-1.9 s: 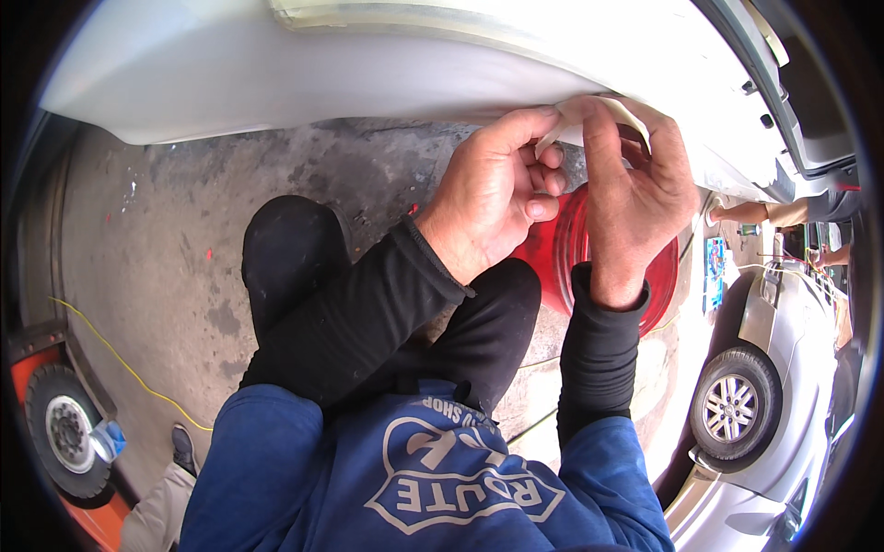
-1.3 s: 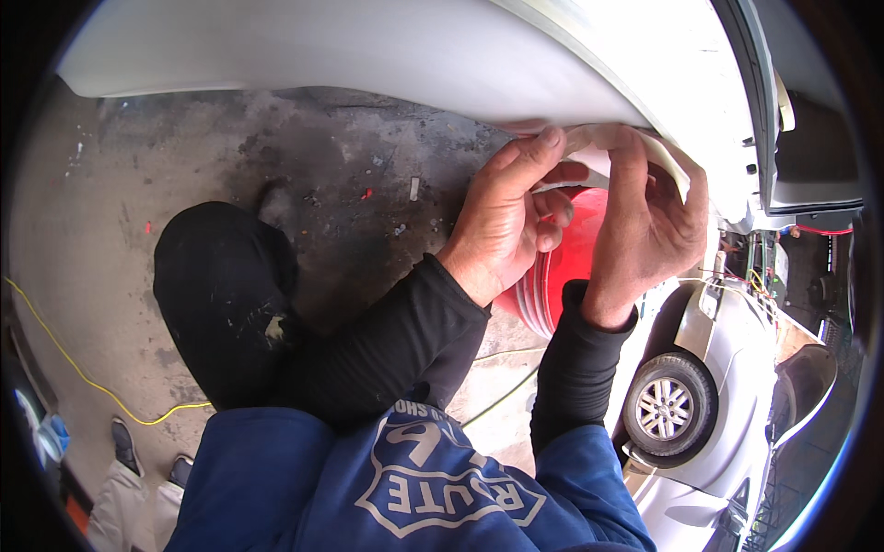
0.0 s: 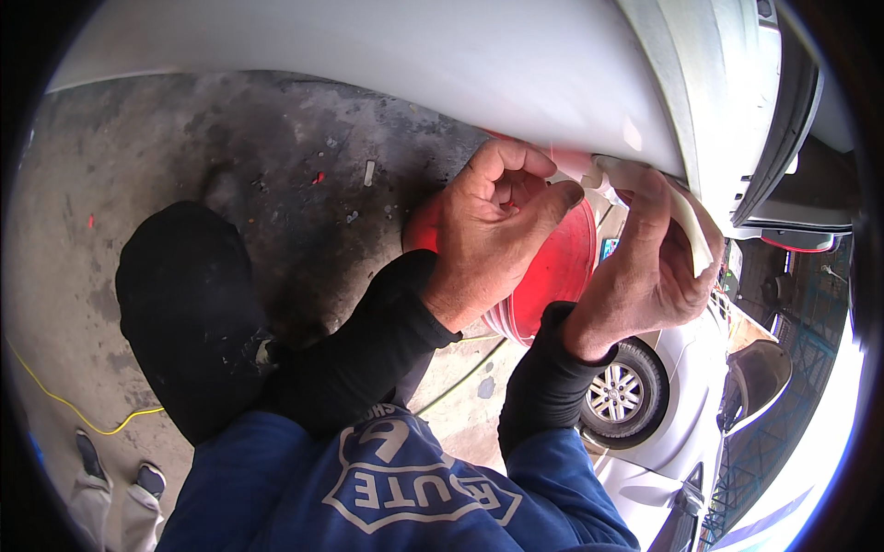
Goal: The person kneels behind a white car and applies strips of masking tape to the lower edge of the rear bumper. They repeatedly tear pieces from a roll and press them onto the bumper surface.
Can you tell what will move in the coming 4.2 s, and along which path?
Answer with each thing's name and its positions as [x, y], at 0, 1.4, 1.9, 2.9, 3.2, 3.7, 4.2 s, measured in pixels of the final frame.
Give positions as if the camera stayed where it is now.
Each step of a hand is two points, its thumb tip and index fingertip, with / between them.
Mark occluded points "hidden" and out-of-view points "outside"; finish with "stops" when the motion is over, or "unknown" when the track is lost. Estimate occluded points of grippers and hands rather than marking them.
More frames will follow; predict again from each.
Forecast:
short strip of cream masking tape: [660, 196] [621, 201] [630, 183] [602, 172] [605, 169] [595, 164] [604, 166]
left hand: [583, 193]/[558, 171] [538, 203]/[574, 199] [537, 201]/[580, 202] [533, 182]/[577, 195] [530, 185]/[581, 201] [528, 184]/[579, 199] [524, 174]/[583, 190]
right hand: [643, 178]/[666, 184] [608, 202]/[645, 208] [631, 188]/[646, 191] [613, 183]/[597, 216] [623, 186]/[602, 216] [612, 178]/[590, 215] [623, 181]/[598, 216]

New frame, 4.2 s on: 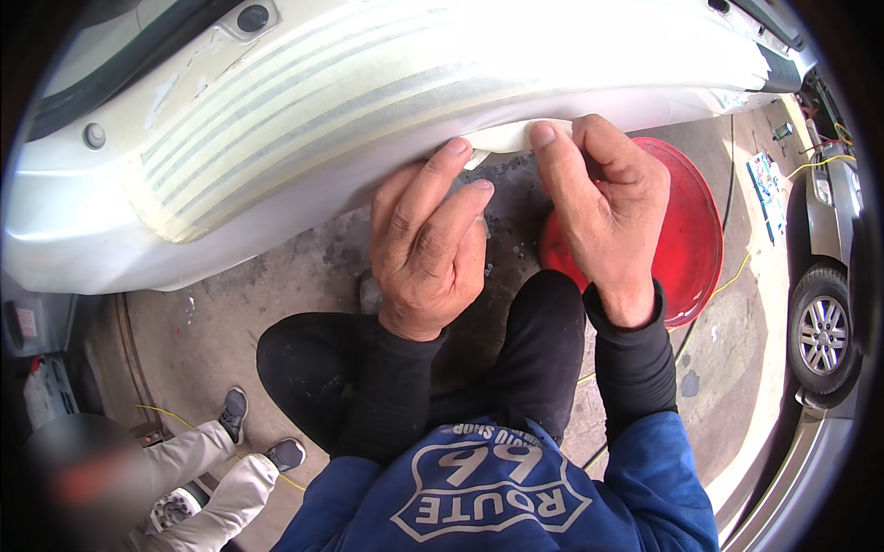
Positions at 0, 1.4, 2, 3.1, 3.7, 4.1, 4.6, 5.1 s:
short strip of cream masking tape: [511, 137] [455, 143] [440, 144] [450, 141] [446, 134] [431, 131] [438, 130] [441, 124]
left hand: [462, 198]/[484, 182] [430, 188]/[429, 149] [422, 190]/[413, 147] [433, 158]/[448, 131] [440, 159]/[459, 117] [436, 161]/[422, 138] [423, 146]/[430, 134] [436, 142]/[413, 132]
right hand: [538, 132]/[564, 176] [484, 166]/[489, 146] [447, 178]/[460, 164] [504, 163]/[513, 151] [452, 186]/[465, 160] [464, 159]/[484, 142] [497, 156]/[515, 152] [493, 155]/[507, 153]

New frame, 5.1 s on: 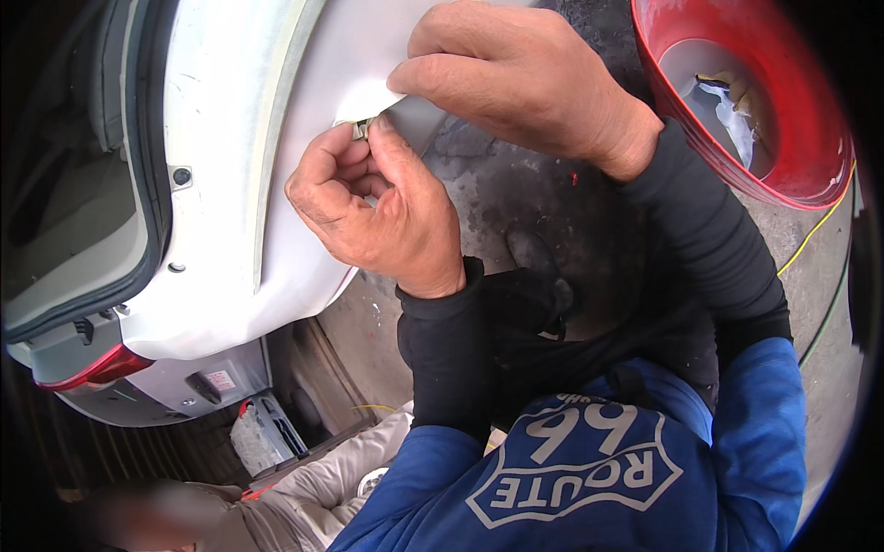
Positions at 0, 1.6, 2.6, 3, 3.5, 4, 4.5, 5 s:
short strip of cream masking tape: [367, 103] [360, 127] [355, 129] [359, 128] stops
left hand: [380, 118]/[341, 133] [374, 179]/[317, 175] [353, 152]/[340, 145] [369, 150]/[342, 150] [364, 156]/[342, 157] [363, 168]/[336, 171] [352, 179]/[325, 180] [376, 169]/[346, 177]
right hand: [428, 92]/[431, 82] [402, 149]/[387, 129] [381, 143]/[382, 133] [387, 130]/[385, 112] [425, 109]/[412, 91] [383, 128]/[378, 119] [389, 129]/[382, 112] [388, 133]/[389, 112]

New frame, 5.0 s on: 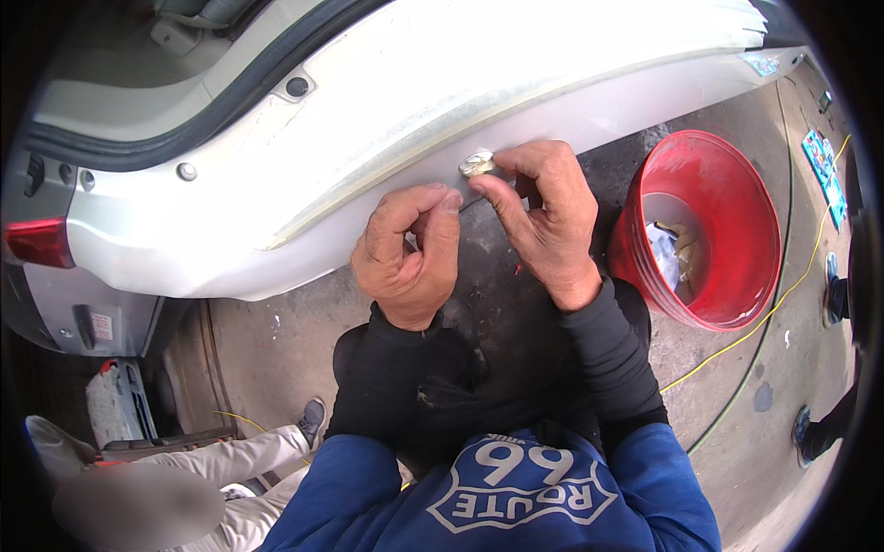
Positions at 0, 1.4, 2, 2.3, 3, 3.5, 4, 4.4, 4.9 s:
roll of cream masking tape: hidden hidden hidden [629, 214] [595, 223] [585, 226] [553, 242] [534, 227] [531, 212]
left hand: [450, 199]/[431, 192] [404, 230]/[465, 224] [507, 223]/[519, 216] [515, 246]/[504, 218] [559, 247]/[556, 229] [555, 241]/[549, 234] [514, 224]/[506, 222] [475, 182]/[474, 178] [481, 176]/[477, 169]
right hand: [478, 178]/[499, 167] [628, 105]/[620, 60] unknown

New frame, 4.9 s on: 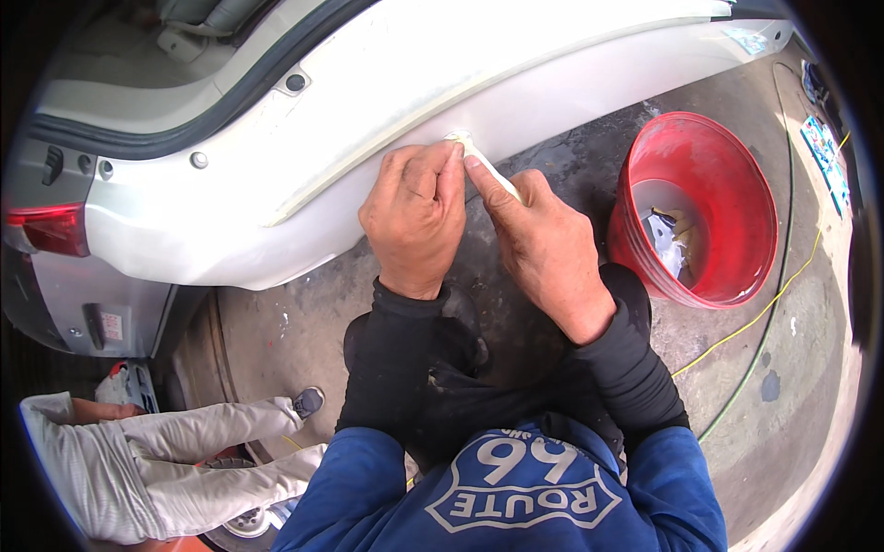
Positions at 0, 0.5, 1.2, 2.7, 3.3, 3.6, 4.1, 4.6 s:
roll of cream masking tape: [501, 184] [499, 181] [499, 184] [697, 207] [686, 211] [673, 212] [682, 206] [709, 203]
left hand: [454, 154]/[447, 146] [422, 152]/[376, 126] [457, 141]/[419, 69] [295, 242]/[298, 214] [303, 296]/[348, 281] [579, 325]/[581, 293] [576, 280]/[581, 259] [643, 207]/[651, 174]
right hand: [509, 223]/[473, 161] [506, 223]/[473, 157] [502, 225]/[480, 166] [662, 211]/[658, 203] [640, 227]/[647, 221] [630, 234]/[641, 230] [636, 223]/[649, 227] [652, 234]/[667, 235]

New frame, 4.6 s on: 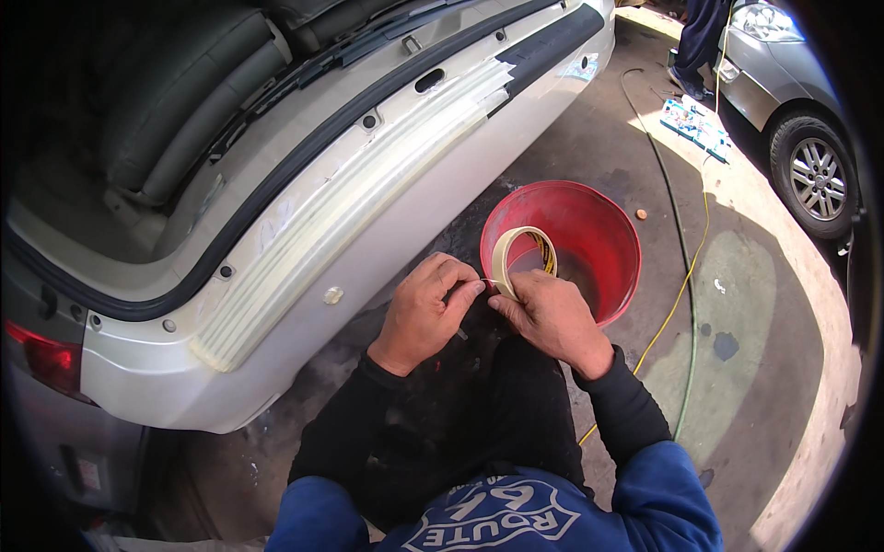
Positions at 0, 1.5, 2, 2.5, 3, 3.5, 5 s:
roll of cream masking tape: [525, 262] [511, 235] [561, 85] [536, 69] [535, 61] [569, 77] [563, 211]
left hand: [478, 290]/[473, 264] [449, 242]/[433, 242] [473, 135]/[459, 135] [468, 136]/[455, 140] [445, 131]/[437, 133] [301, 353]/[298, 336] [286, 334]/[282, 313]
right hand: [496, 305]/[513, 299] [474, 259]/[476, 246] [516, 112]/[519, 112] [503, 98]/[510, 91] [505, 96]/[513, 86] [532, 91]/[533, 82] [534, 224]/[533, 215]

